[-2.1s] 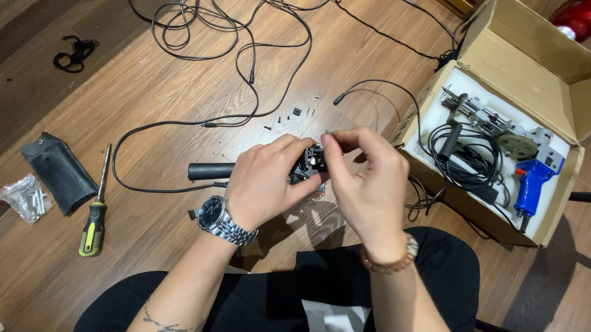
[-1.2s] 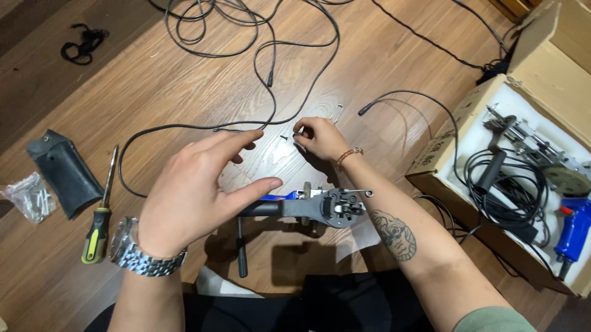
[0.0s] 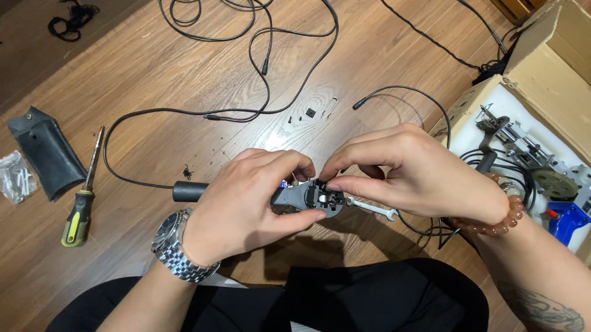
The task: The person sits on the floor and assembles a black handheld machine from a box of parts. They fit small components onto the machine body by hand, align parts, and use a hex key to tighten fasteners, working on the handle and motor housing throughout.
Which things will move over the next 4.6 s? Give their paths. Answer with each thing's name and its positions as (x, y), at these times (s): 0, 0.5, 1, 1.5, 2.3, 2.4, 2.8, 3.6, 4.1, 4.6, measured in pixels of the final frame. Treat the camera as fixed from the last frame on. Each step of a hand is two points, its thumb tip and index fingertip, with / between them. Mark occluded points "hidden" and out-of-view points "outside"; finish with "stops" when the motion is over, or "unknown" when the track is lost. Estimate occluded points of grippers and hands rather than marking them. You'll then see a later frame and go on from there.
black hex key: hidden hidden (348, 151) (377, 130) (360, 147) hidden hidden hidden hidden hidden
small black screw: (322, 184) (318, 182) (332, 162) (356, 137) (336, 160) hidden hidden hidden hidden hidden
left hand: (325, 217)/(310, 181) (324, 229)/(312, 181) (314, 221)/(313, 178) (271, 210)/(283, 178) (307, 215)/(305, 170) (305, 215)/(303, 170) (307, 221)/(299, 175) (326, 195)/(322, 181) (322, 193)/(319, 181) (321, 195)/(318, 182)
right hand: (332, 192)/(323, 182) (323, 192)/(319, 187) (342, 168)/(338, 166) (363, 148)/(362, 148) (347, 163)/(338, 160) (339, 171)/(328, 165) (319, 186)/(306, 184) (353, 165)/(366, 162) (333, 185)/(342, 181) (337, 187)/(340, 183)

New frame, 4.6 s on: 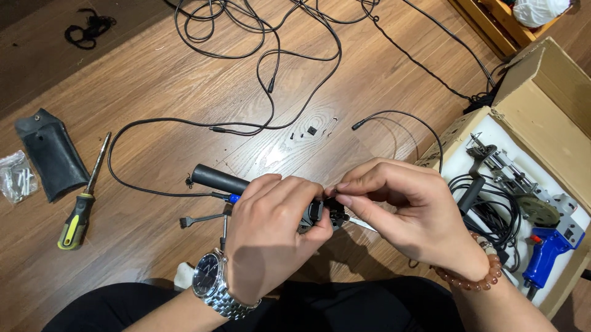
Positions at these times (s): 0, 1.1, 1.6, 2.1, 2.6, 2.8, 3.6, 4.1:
left hand: (325, 209)/(323, 197) (326, 214)/(321, 199) (325, 213)/(319, 210) (326, 208)/(325, 208) (329, 212)/(333, 207) (326, 231)/(330, 191) (328, 211)/(328, 209) (328, 211)/(327, 213)
right hand: (342, 202)/(345, 199) (342, 212)/(341, 210) (343, 240)/(320, 198) (356, 232)/(325, 206) (379, 229)/(318, 209) (351, 237)/(331, 215) (336, 227)/(336, 212) (333, 232)/(321, 210)

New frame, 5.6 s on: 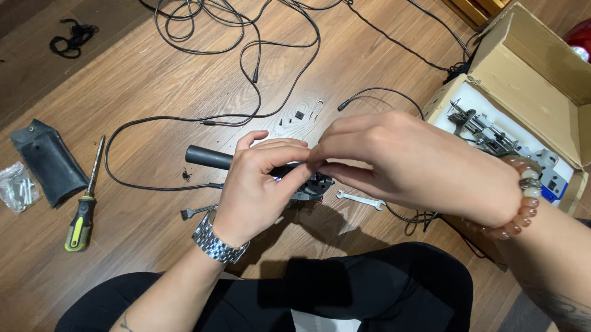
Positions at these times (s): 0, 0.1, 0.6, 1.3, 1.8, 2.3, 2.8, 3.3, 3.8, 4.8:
right hand: (323, 176)/(312, 166) (319, 175)/(313, 165) (319, 170)/(303, 153) (326, 175)/(311, 161) (315, 175)/(318, 168) (326, 165)/(304, 155) (330, 177)/(311, 163) (319, 169)/(318, 162) (317, 163)/(318, 158) (327, 176)/(322, 171)

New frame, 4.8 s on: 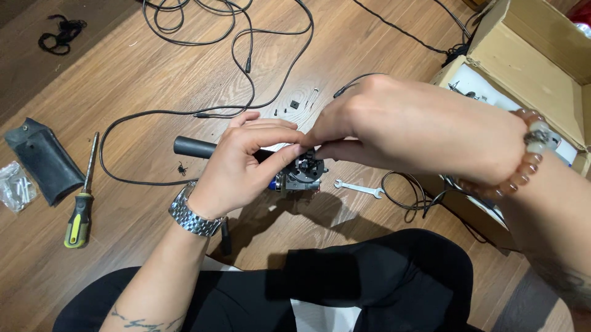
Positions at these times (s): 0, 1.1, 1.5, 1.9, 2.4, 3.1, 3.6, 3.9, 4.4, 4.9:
left hand: (301, 150)/(309, 149) (303, 187)/(296, 152) (303, 188)/(296, 153) (301, 186)/(295, 151) (300, 187)/(294, 152) (301, 187)/(289, 157) (301, 187)/(293, 153) stops
right hand: (311, 160)/(308, 156) (308, 146)/(333, 148) (298, 172)/(317, 142) (352, 135)/(333, 143) (334, 146)/(331, 149) (289, 136)/(331, 147) (301, 146)/(330, 135) (298, 143)/(289, 136) (310, 143)/(302, 139) (332, 155)/(298, 155)

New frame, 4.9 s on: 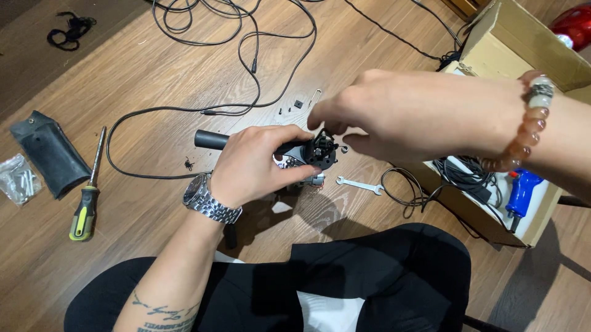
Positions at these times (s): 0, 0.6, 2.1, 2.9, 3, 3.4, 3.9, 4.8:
left hand: (316, 169)/(312, 139) (323, 173)/(316, 137) (323, 173)/(310, 143) (324, 172)/(315, 136) (324, 173)/(313, 137) (324, 172)/(303, 150) (322, 172)/(305, 147) (322, 174)/(317, 136)
right hand: (353, 134)/(319, 137) (347, 125)/(340, 128) (319, 128)/(360, 137) (342, 129)/(327, 120) (344, 132)/(335, 123) (312, 128)/(347, 135) (322, 137)/(343, 116) (345, 130)/(330, 126)

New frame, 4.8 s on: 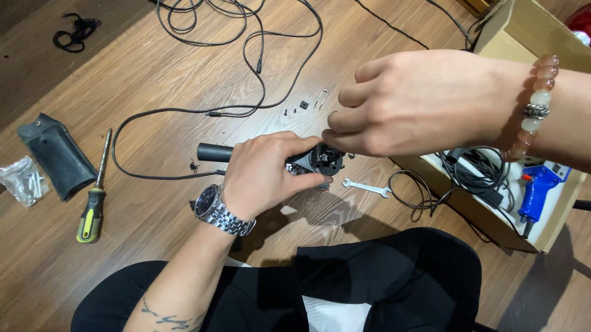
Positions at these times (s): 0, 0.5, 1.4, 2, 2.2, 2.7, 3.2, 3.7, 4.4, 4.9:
left hand: (328, 181)/(322, 142) (333, 180)/(317, 145) (328, 179)/(317, 142) (328, 180)/(318, 145) (327, 180)/(316, 144) (324, 183)/(318, 147) (331, 180)/(310, 155) (330, 180)/(304, 160) (323, 183)/(320, 141) (327, 180)/(318, 141)
right hand: (352, 138)/(336, 134) (337, 146)/(349, 143) (328, 143)/(369, 142) (348, 137)/(360, 132) (347, 141)/(356, 135) (322, 118)/(338, 140) (344, 129)/(347, 129) (332, 126)/(339, 120) (329, 146)/(355, 152) (342, 134)/(369, 122)

